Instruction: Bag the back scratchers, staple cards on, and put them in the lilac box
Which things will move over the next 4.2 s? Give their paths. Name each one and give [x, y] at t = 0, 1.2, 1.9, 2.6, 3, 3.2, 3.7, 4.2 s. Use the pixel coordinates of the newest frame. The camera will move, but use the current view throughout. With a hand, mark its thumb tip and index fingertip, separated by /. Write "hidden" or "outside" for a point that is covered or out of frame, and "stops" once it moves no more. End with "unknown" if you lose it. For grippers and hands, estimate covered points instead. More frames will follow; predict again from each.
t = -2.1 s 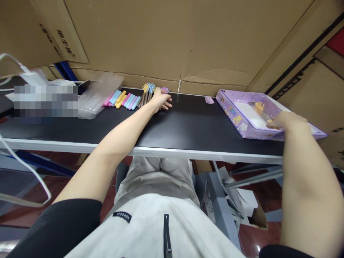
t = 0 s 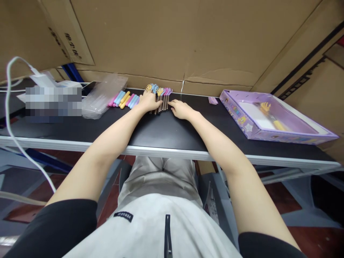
yellow claw back scratcher with telescopic shaft: [159, 99] [161, 90] [174, 94] [174, 95] [174, 95] [174, 95] [173, 98] [172, 102]
yellow handle grip: [125, 97] [125, 97] [125, 97] hidden hidden hidden [129, 92] [142, 86]
left hand: [161, 103]/[158, 101] [159, 97]/[159, 98] [161, 93]/[159, 91] unknown
right hand: [172, 108]/[167, 103] [168, 106]/[164, 102] [171, 89]/[173, 95] [172, 91]/[173, 96] [172, 91]/[173, 96] [172, 91]/[173, 96] [172, 94]/[172, 99] [171, 98]/[171, 100]

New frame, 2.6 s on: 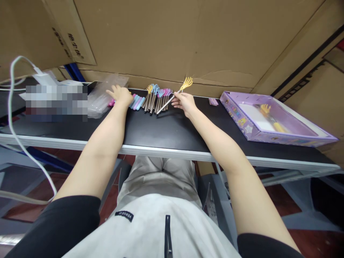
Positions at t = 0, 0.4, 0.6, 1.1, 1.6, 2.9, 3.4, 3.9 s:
yellow claw back scratcher with telescopic shaft: [175, 95] [175, 95] [175, 96] [174, 99] [173, 102] [193, 87] [193, 84] [194, 82]
yellow handle grip: hidden hidden hidden [130, 92] [143, 86] [162, 95] stops
right hand: [173, 92]/[174, 96] [173, 92]/[174, 97] [173, 92]/[174, 97] [173, 95]/[173, 99] [172, 98]/[172, 100] [192, 76]/[192, 85] [191, 75]/[191, 84] [196, 70]/[193, 81]

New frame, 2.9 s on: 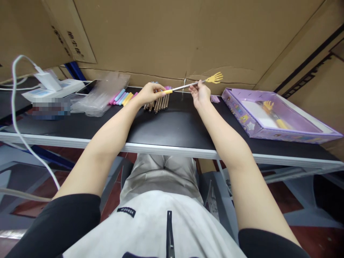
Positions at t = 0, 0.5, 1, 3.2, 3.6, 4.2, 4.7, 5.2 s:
yellow claw back scratcher with telescopic shaft: [195, 84] [194, 81] [195, 79] [186, 86] [184, 92] [187, 99] [185, 103] [184, 102]
yellow handle grip: [163, 92] [161, 93] [162, 90] [171, 90] [179, 99] [187, 109] stops
left hand: [168, 95]/[166, 94] [170, 90]/[165, 94] [170, 88]/[167, 93] [171, 81]/[169, 92] [177, 105]/[179, 97] [176, 105]/[176, 107] [169, 99]/[170, 103] [159, 100]/[159, 102]
right hand: [193, 73]/[193, 82] [192, 72]/[192, 81] [197, 66]/[194, 78] [181, 71]/[181, 85] [178, 86]/[181, 93] [184, 101]/[186, 99] [182, 103]/[182, 104] [189, 104]/[189, 104]

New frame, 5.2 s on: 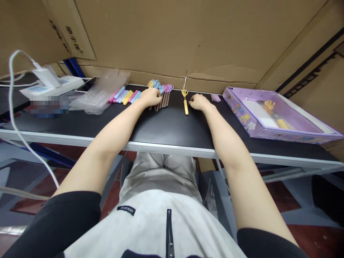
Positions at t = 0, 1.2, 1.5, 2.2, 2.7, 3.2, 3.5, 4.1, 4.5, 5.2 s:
yellow claw back scratcher with telescopic shaft: [185, 100] [184, 101] [178, 88] [174, 87] [177, 87] [179, 85] [179, 86] [185, 80] [188, 81] [179, 86]
yellow handle grip: [186, 108] [188, 110] [180, 107] [161, 101] [161, 101] [164, 95] [165, 94] [159, 87] [146, 85] [164, 89]
left hand: [159, 98]/[159, 100] [159, 98]/[160, 100] [173, 91]/[173, 98] [175, 88]/[174, 95] [177, 92]/[172, 96] [171, 90]/[171, 92] [172, 91]/[171, 91] [164, 86]/[164, 88] [151, 85]/[152, 86] [170, 89]/[169, 93]
right hand: [190, 102]/[190, 102] [183, 102]/[186, 100] [177, 93]/[178, 93] [177, 79]/[178, 85] [182, 79]/[182, 84] [181, 75]/[184, 84] [181, 74]/[184, 84] [200, 69]/[200, 78] [223, 76]/[223, 79] [182, 74]/[185, 87]

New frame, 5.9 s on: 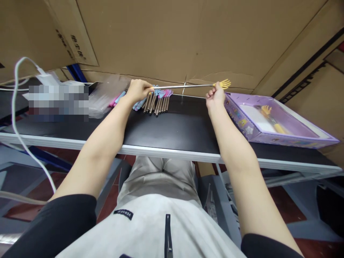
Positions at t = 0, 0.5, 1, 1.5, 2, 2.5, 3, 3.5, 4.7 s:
yellow claw back scratcher with telescopic shaft: [186, 86] [178, 88] [185, 86] [180, 91] [198, 95] [181, 104] stops
yellow handle grip: [146, 90] [162, 91] [141, 86] [170, 97] [191, 103] [179, 113] [182, 110] stops
left hand: [153, 90]/[153, 91] [167, 91]/[167, 95] [149, 87]/[149, 88] [174, 97]/[172, 101] [187, 113]/[187, 113] [182, 112]/[179, 118] [179, 111]/[178, 113] [176, 116]/[175, 118] [138, 100]/[126, 92]
right hand: [215, 82]/[215, 86] [185, 79]/[188, 87] [219, 85]/[218, 88] [184, 75]/[188, 89] [202, 87]/[202, 91] [179, 104]/[179, 106] [182, 103]/[183, 104] [185, 107]/[185, 106] [185, 107]/[186, 105]

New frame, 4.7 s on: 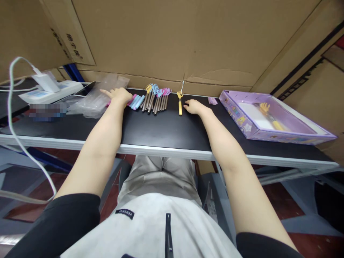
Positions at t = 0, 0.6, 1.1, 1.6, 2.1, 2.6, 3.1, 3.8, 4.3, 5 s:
clear plastic bag: hidden hidden [111, 89] [109, 91] [110, 91] [158, 74] [178, 79] [162, 83] [158, 92] [156, 90]
left hand: [137, 100]/[124, 92] [135, 93]/[127, 96] [131, 83]/[127, 86] [131, 82]/[122, 92] [123, 74]/[123, 85] [159, 71]/[160, 75] [167, 92]/[180, 83] [157, 82]/[165, 73] [161, 100]/[169, 88] [158, 91]/[166, 89]
right hand: [184, 106]/[184, 104] [184, 106]/[184, 104] [184, 106]/[184, 105] [184, 106]/[184, 104] [184, 106]/[184, 105] [169, 83]/[168, 80] [178, 79]/[176, 76] [169, 98]/[172, 95] [172, 102]/[175, 100] [169, 98]/[180, 99]

